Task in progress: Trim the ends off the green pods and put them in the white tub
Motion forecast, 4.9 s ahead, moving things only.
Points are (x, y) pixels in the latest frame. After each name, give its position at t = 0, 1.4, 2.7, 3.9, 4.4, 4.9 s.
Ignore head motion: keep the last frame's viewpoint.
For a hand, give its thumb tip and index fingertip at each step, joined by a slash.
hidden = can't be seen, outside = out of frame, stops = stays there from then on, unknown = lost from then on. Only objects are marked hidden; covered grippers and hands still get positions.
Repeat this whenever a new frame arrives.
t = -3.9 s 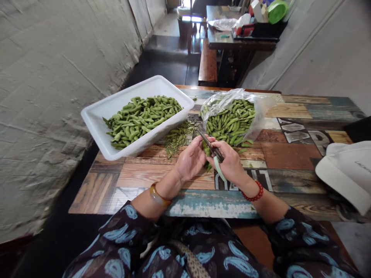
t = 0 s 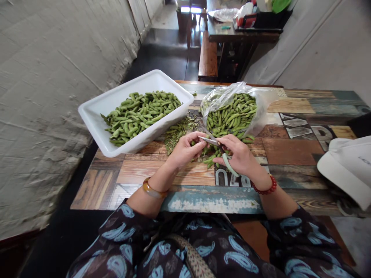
handful of green pods: (194, 142) (193, 141) (182, 140) (194, 142) stops
left hand: (209, 143)/(208, 140) (209, 142)/(204, 141) (190, 129)/(189, 130) (207, 142)/(202, 144) (209, 143)/(207, 145) (210, 145)/(205, 147)
right hand: (212, 160)/(214, 142) (214, 158)/(214, 144) (215, 153)/(217, 139) (211, 161)/(213, 143) stops

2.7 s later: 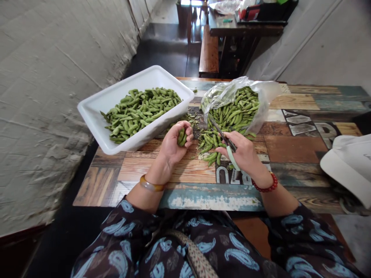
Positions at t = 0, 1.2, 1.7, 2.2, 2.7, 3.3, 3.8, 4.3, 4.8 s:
scissors with pale green handles: (225, 141) (219, 143) (218, 145) (219, 147) (219, 146) (224, 142) (221, 143) (220, 143) (228, 139)
handful of green pods: (182, 137) (195, 139) (195, 139) (196, 139) (197, 140) (194, 137) (192, 138) (195, 139) (197, 141)
left hand: (190, 126)/(189, 127) (208, 139)/(203, 141) (210, 141)/(208, 142) (211, 142)/(205, 145) (211, 143)/(210, 144) (207, 138)/(201, 138) (206, 136)/(200, 136) (208, 137)/(202, 138) (209, 144)/(208, 145)
right hand: (216, 150)/(217, 136) (212, 158)/(214, 141) (212, 159)/(212, 142) (213, 159)/(213, 145) (212, 161)/(212, 143) (214, 152)/(216, 138) (211, 160)/(214, 139) (214, 156)/(214, 139) (218, 147)/(220, 132)

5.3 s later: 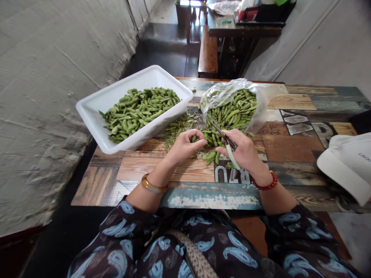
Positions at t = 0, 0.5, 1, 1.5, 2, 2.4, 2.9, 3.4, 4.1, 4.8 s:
scissors with pale green handles: (225, 141) (217, 144) (217, 145) (223, 144) (217, 143) (217, 145) (217, 144) (227, 139) (225, 142) (218, 144)
left hand: (208, 142)/(203, 144) (208, 140)/(204, 138) (209, 142)/(206, 142) (207, 139)/(201, 138) (205, 136)/(202, 132) (210, 140)/(208, 138) (210, 140)/(208, 140) (200, 131)/(197, 134) (204, 139)/(204, 139) (209, 140)/(209, 142)
right hand: (216, 149)/(218, 133) (211, 159)/(212, 141) (212, 158)/(212, 144) (214, 153)/(214, 139) (210, 158)/(212, 140) (210, 158)/(210, 141) (212, 158)/(211, 142) (217, 148)/(218, 133) (215, 150)/(217, 136) (211, 160)/(211, 141)

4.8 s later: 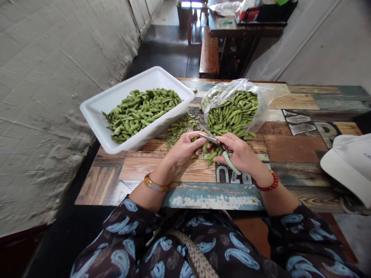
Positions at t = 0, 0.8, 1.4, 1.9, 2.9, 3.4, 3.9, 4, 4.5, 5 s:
scissors with pale green handles: (219, 144) (223, 144) (219, 144) (221, 142) (219, 144) (224, 145) (227, 142) (228, 143) (238, 137) (238, 138)
handful of green pods: (194, 140) (190, 141) (195, 145) (198, 145) (202, 150) (201, 149) (160, 100) (151, 90) hidden hidden
left hand: (210, 140)/(211, 142) (202, 131)/(197, 130) (206, 137)/(203, 135) (208, 136)/(206, 137) (211, 138)/(211, 143) (209, 136)/(211, 139) unknown
right hand: (213, 160)/(212, 141) (215, 153)/(216, 138) (214, 154)/(212, 139) (214, 155)/(214, 138) (213, 156)/(212, 139) (214, 153)/(214, 139) (217, 149)/(218, 135) (217, 150)/(219, 135) (226, 140)/(227, 126) (225, 140)/(225, 127)

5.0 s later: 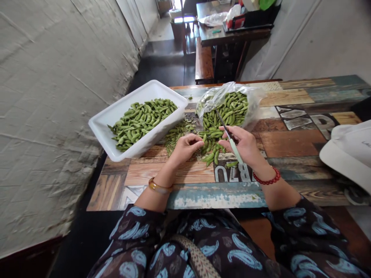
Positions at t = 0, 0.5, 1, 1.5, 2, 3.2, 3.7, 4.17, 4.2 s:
scissors with pale green handles: (230, 137) (226, 140) (224, 140) (224, 139) (236, 127) (216, 142) (214, 145) (221, 141) (222, 140)
left hand: (205, 143)/(202, 145) (196, 136)/(195, 136) (204, 145)/(203, 144) (201, 143)/(199, 140) (228, 171)/(226, 171) (206, 138)/(204, 137) (209, 144)/(209, 143) (199, 135)/(197, 136) (198, 134)/(196, 136)
right hand: (218, 141)/(218, 129) (216, 146)/(215, 133) (213, 146)/(213, 137) (217, 144)/(215, 136) (226, 129)/(227, 122) (210, 157)/(210, 140) (208, 160)/(208, 142) (211, 149)/(212, 136) (211, 150)/(212, 136)

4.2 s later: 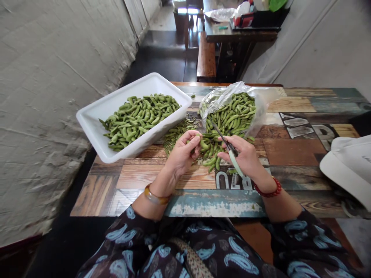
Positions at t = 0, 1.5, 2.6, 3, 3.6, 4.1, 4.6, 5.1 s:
scissors with pale green handles: (228, 146) (221, 149) (220, 152) (219, 152) (226, 150) (213, 155) (238, 140) (226, 146)
small bunch of green pods: (198, 139) (195, 145) (193, 146) (194, 145) (205, 154) hidden hidden hidden
single green pod: hidden hidden hidden hidden hidden hidden (218, 150) (212, 154)
left hand: (204, 138)/(201, 139) (210, 147)/(202, 140) (209, 147)/(202, 139) (209, 148)/(203, 139) (219, 157)/(218, 156) (216, 165)/(217, 160) (212, 150)/(210, 149) (220, 154)/(215, 158)
right hand: (216, 155)/(217, 140) (214, 162)/(214, 147) (214, 165)/(212, 147) (215, 164)/(212, 148) (216, 155)/(216, 144) (213, 161)/(208, 155) (225, 146)/(226, 139) (215, 153)/(217, 145)

